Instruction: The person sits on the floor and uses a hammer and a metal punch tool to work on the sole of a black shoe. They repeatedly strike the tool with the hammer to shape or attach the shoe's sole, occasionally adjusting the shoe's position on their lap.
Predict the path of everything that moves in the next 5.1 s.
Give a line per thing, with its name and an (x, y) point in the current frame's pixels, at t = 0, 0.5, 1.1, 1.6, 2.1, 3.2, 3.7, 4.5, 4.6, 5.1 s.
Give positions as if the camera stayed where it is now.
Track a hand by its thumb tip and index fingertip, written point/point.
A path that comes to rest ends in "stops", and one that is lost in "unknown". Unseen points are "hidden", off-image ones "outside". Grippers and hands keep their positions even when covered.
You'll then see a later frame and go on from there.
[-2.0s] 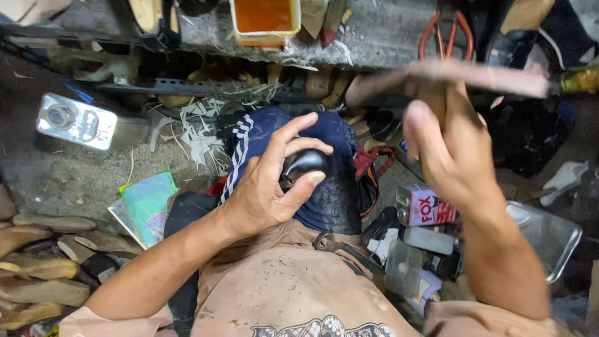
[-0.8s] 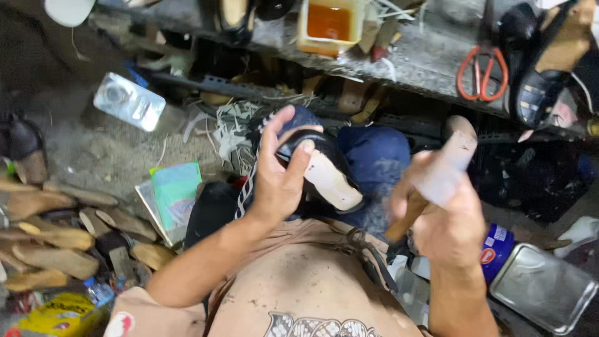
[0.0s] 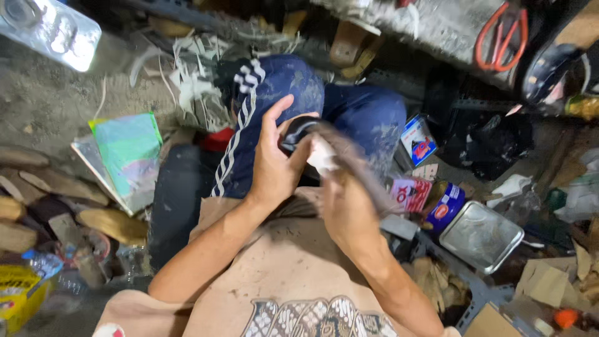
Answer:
black leather shoe on wooden last: (311, 146) (315, 147) (314, 146) (313, 150) (340, 152) (348, 157) (342, 158) (343, 156) (345, 162) (348, 230)
cobbler's hammer with wooden handle: (354, 167) (372, 169) (366, 154) (374, 153) (417, 159) (386, 168) (430, 167) (435, 176) (401, 169) (426, 223)
left hand: (318, 139)/(291, 98) (320, 136)/(295, 97) (315, 134)/(292, 96) (314, 134)/(296, 90) (364, 126)/(373, 107) (368, 92)/(383, 110) (364, 136)/(364, 108) (358, 140)/(365, 83) (358, 146)/(365, 86) (354, 244)/(358, 184)
right hand: (330, 174)/(328, 164) (342, 180)/(344, 173) (345, 166)/(340, 157) (347, 166)/(343, 160) (397, 160)/(387, 174) (371, 153)/(368, 171) (417, 166)/(419, 141) (421, 171)/(398, 176) (404, 163)/(387, 165) (412, 231)/(404, 218)

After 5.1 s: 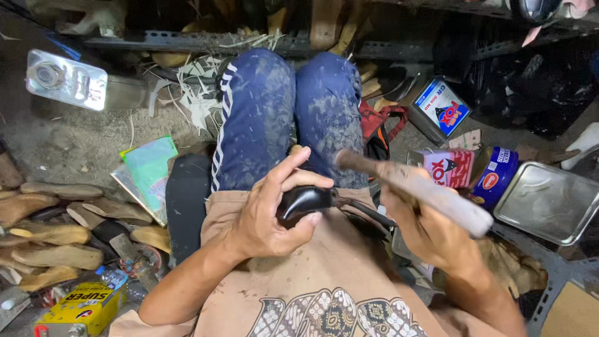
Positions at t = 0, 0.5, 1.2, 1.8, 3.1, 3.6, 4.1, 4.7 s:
black leather shoe on wooden last: (302, 201) (300, 209) (293, 190) (318, 115) (289, 128) (281, 127) (278, 132) (283, 146)
cobbler's hammer with wooden handle: (407, 185) (413, 260) (403, 183) (457, 140) hidden outside stops
left hand: (315, 216)/(302, 152) (312, 216)/(300, 159) (308, 210)/(301, 156) (316, 157)/(297, 116) (291, 159)/(287, 142) (250, 106)/(291, 94) (240, 117)/(285, 104) (256, 130)/(294, 121)
right hand: (389, 196)/(382, 184) (374, 254)/(357, 196) (376, 180)/(364, 213) (419, 146)/(410, 173) unknown

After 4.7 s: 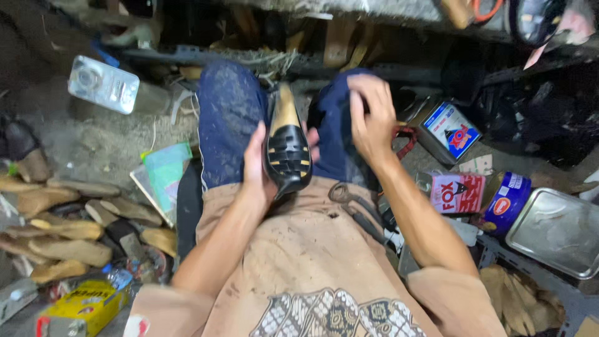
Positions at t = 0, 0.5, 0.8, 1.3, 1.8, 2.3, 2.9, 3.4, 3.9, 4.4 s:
black leather shoe on wooden last: (287, 142) (304, 123) (306, 122) (320, 128) (316, 121) (319, 127) (340, 160) (328, 130) (317, 109) (325, 110)
metal pincers with dark handles: (356, 208) (376, 219) (381, 202) (352, 149) (349, 188) (347, 174) (379, 206) (367, 182) (355, 168) (367, 185)
left hand: (263, 124)/(299, 119) (306, 115)/(286, 106) (299, 104)/(293, 105) (311, 118)/(304, 122) (310, 112)/(315, 100) (319, 143)/(331, 91) (333, 179)/(357, 148) (329, 147)/(340, 107) (320, 133)/(326, 87) (325, 135)/(340, 112)
right hand: (356, 93)/(348, 89) (387, 211)/(378, 209) (380, 202)/(358, 203) (357, 174)/(343, 181) (353, 210)/(343, 211) (348, 199)/(335, 185) (384, 222)/(354, 221) (363, 214)/(358, 192) (356, 198)/(349, 178) (360, 208)/(353, 215)

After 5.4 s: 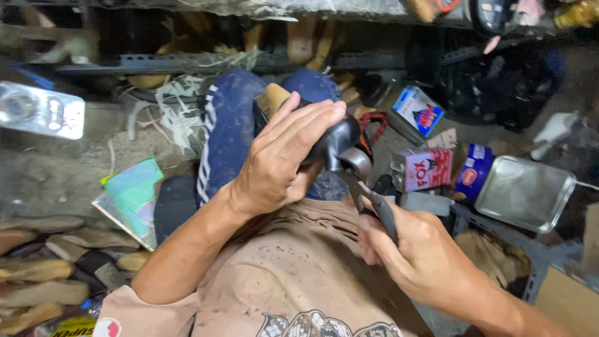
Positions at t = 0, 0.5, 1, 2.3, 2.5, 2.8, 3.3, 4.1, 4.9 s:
black leather shoe on wooden last: (316, 133) (307, 131) (325, 134) (299, 112) (306, 121) (317, 133) (306, 133) (300, 131) (306, 125)
metal pincers with dark handles: (367, 195) (354, 185) (402, 211) (343, 204) (351, 186) (387, 200) (355, 191) (349, 190) (347, 185)
left hand: (320, 155)/(337, 116) (318, 157)/(321, 106) (342, 158)/(374, 138) (308, 133)/(305, 94) (311, 146)/(311, 108) (314, 152)/(328, 128) (313, 155)/(296, 102) (304, 150)/(316, 123) (313, 148)/(313, 98)
right hand: (368, 225)/(362, 226) (353, 210)/(348, 184) (400, 241)/(393, 220) (340, 225)/(335, 222) (343, 209)/(327, 185) (377, 215)/(362, 238) (356, 214)/(344, 203) (342, 214)/(334, 201) (344, 212)/(351, 181)

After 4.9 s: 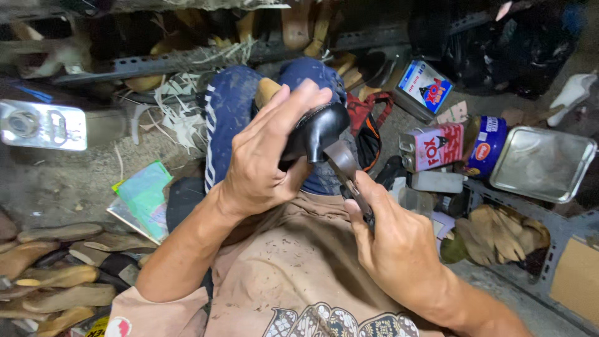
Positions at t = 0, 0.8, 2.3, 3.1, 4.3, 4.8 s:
black leather shoe on wooden last: (307, 126) (312, 155) (287, 133) (297, 133) (286, 129) (291, 131)
cobbler's hammer with wooden handle: hidden hidden hidden outside (370, 89) (345, 141)
metal pincers with dark handles: (354, 183) (336, 200) (315, 178) (345, 210) stops
left hand: (316, 149)/(312, 98) (321, 187)/(329, 140) (285, 152)/(298, 110) (306, 123)/(288, 83) (294, 117)/(270, 73) (294, 119)/(272, 72)
right hand: (353, 209)/(359, 177) (345, 215)/(341, 191) (336, 190)/(325, 167) outside (364, 128)/(362, 112) (327, 148)/(329, 134)

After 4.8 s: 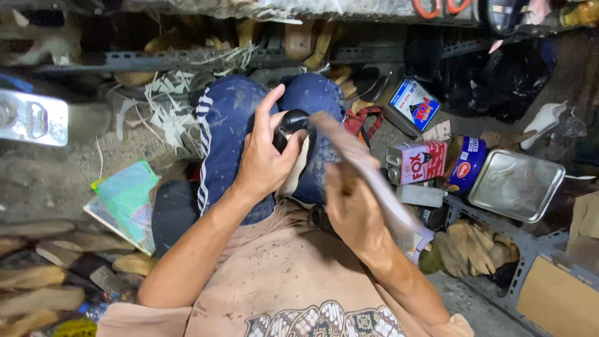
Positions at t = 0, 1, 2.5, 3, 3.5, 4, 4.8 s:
black leather shoe on wooden last: (295, 145) (290, 141) (299, 150) (305, 142) (310, 162) (302, 211) (284, 210)
cobbler's hammer with wooden handle: (360, 170) (354, 158) (381, 162) (437, 171) (479, 116) outside (443, 11)
left hand: (298, 134)/(280, 85) (300, 131)/(274, 79) (328, 161)/(316, 108) (331, 160)/(318, 107) (335, 179)/(301, 124) (316, 251)/(271, 218) (213, 251)/(213, 189)
right hand: (332, 168)/(335, 154) (330, 161)/(330, 156) (380, 169)/(378, 168) (377, 164)/(374, 146) (404, 93)/(411, 75) (402, 8)/outside (348, 212)/(317, 181)

